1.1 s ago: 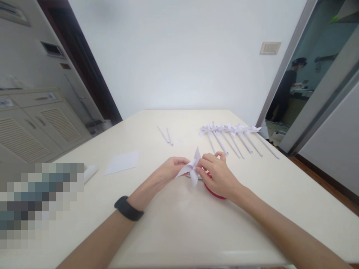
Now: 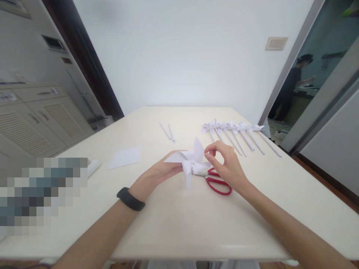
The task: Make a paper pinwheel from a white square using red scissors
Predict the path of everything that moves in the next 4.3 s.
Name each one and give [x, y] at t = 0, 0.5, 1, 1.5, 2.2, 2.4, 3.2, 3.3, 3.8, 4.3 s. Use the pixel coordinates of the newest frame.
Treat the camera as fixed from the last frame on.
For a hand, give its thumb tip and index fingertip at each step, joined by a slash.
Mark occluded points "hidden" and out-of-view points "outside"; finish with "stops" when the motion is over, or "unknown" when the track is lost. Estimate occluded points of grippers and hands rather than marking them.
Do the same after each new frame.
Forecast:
white paper pinwheel head: [190, 161] [192, 165] [193, 164] [193, 161] [193, 162] [193, 162] [192, 162] [192, 161] [194, 162] [200, 156]
left hand: [190, 163]/[195, 157] [193, 169]/[194, 167] [195, 166]/[197, 162] [195, 163]/[191, 160] [197, 165]/[201, 155] [196, 165]/[201, 156] [196, 166]/[198, 159] [196, 166]/[198, 158] [197, 165]/[195, 161] [177, 152]/[177, 148]
right hand: [208, 154]/[206, 156] [202, 162]/[203, 167] [204, 160]/[207, 154] [201, 164]/[200, 163] [202, 163]/[201, 162] [201, 163]/[200, 163] [202, 163]/[200, 163] [202, 163]/[200, 163] [203, 164]/[201, 165] [209, 158]/[207, 159]

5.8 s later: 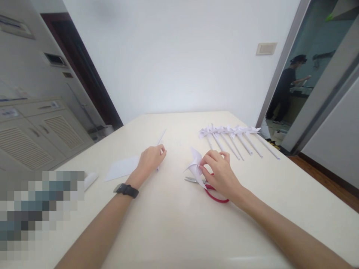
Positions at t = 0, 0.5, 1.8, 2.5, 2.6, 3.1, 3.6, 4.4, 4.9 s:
white paper pinwheel head: [196, 166] [196, 167] [215, 150] [216, 150] [216, 150] [214, 151] [214, 150] [213, 148] [209, 159]
white paper stick: [160, 158] [155, 160] [179, 173] [178, 174] [178, 174] [178, 176] [178, 176] [174, 176] [164, 186]
left hand: [165, 151]/[164, 153] [154, 163]/[154, 161] [176, 186]/[176, 180] [177, 186]/[177, 180] [177, 186]/[177, 180] [177, 189]/[176, 182] [177, 188]/[173, 184] [182, 190]/[186, 185] [193, 162]/[193, 179]
right hand: [204, 165]/[202, 168] [204, 166]/[202, 169] [216, 152]/[214, 152] [217, 151]/[216, 152] [217, 152]/[216, 153] [215, 154]/[214, 152] [214, 156]/[213, 153] [214, 154]/[210, 153] [208, 162]/[203, 157]

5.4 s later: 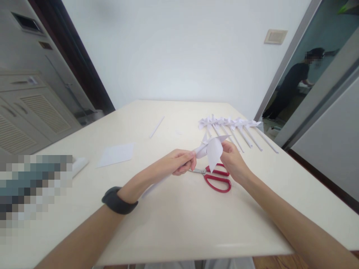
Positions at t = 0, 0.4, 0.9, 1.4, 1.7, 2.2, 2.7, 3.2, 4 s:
white paper pinwheel head: [213, 149] [207, 147] [208, 145] [199, 144] [198, 145] [202, 144] [190, 129] [187, 127] [237, 90]
white paper stick: [173, 171] [176, 169] [174, 174] [172, 175] [172, 175] [172, 175] [180, 174] [182, 178] [236, 128]
left hand: [198, 151]/[193, 169] [196, 151]/[193, 164] [200, 152]/[196, 160] [198, 152]/[199, 164] [197, 151]/[200, 163] [197, 152]/[201, 164] [190, 143]/[198, 145] [188, 141]/[195, 142] [185, 145]/[192, 145]
right hand: [210, 152]/[207, 145] [210, 149]/[213, 151] [211, 146]/[211, 149] [212, 147]/[205, 146] [215, 145]/[209, 146] [226, 141]/[223, 139] [192, 182]/[182, 173] [181, 188]/[184, 182] [234, 137]/[230, 136]

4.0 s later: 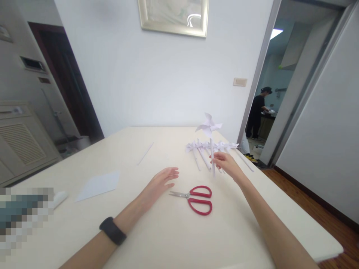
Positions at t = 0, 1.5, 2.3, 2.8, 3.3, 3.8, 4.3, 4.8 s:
white paper pinwheel head: [209, 125] [201, 141] [209, 148] stops
white paper stick: [213, 153] [215, 162] [221, 166] [220, 165] [219, 168] stops
white paper square: [100, 185] [100, 185] [100, 185] [100, 185] [100, 185] [100, 185] [100, 185] [108, 187]
left hand: [171, 170]/[177, 170] [172, 172]/[176, 174] [176, 175]/[179, 178] [176, 176]/[179, 178] [176, 180]/[178, 182] [155, 168]/[158, 169] [138, 167]/[143, 167] [126, 177]/[119, 169]
right hand: [214, 161]/[210, 159] [219, 165]/[216, 163] [221, 165]/[222, 164] [222, 164]/[223, 163] [199, 174]/[198, 179] [188, 190]/[191, 193] stops

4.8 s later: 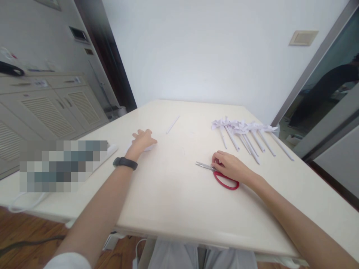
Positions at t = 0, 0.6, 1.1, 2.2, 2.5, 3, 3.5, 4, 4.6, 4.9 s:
white paper square: [144, 146] [144, 146] [145, 145] [147, 142] [148, 141] [153, 140] [165, 138] [180, 144] [194, 150] [202, 151]
left hand: [156, 142]/[151, 134] [152, 145]/[149, 135] [154, 146]/[153, 137] [146, 143]/[147, 141] [145, 142]/[147, 141] [148, 142]/[150, 140] [159, 140]/[163, 139] [175, 144]/[180, 144] [190, 150]/[196, 150] [196, 151]/[204, 152]

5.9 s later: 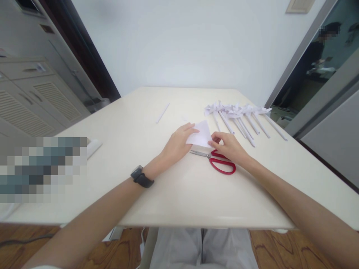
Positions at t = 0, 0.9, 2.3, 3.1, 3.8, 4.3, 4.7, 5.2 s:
left hand: [188, 142]/[199, 132] [195, 136]/[197, 140] [201, 143]/[206, 139] [200, 139]/[204, 142] stops
right hand: [211, 142]/[214, 145] [219, 135]/[221, 139] [224, 143]/[200, 133] [223, 145]/[201, 132] [214, 140]/[201, 130] [224, 143]/[200, 134] stops

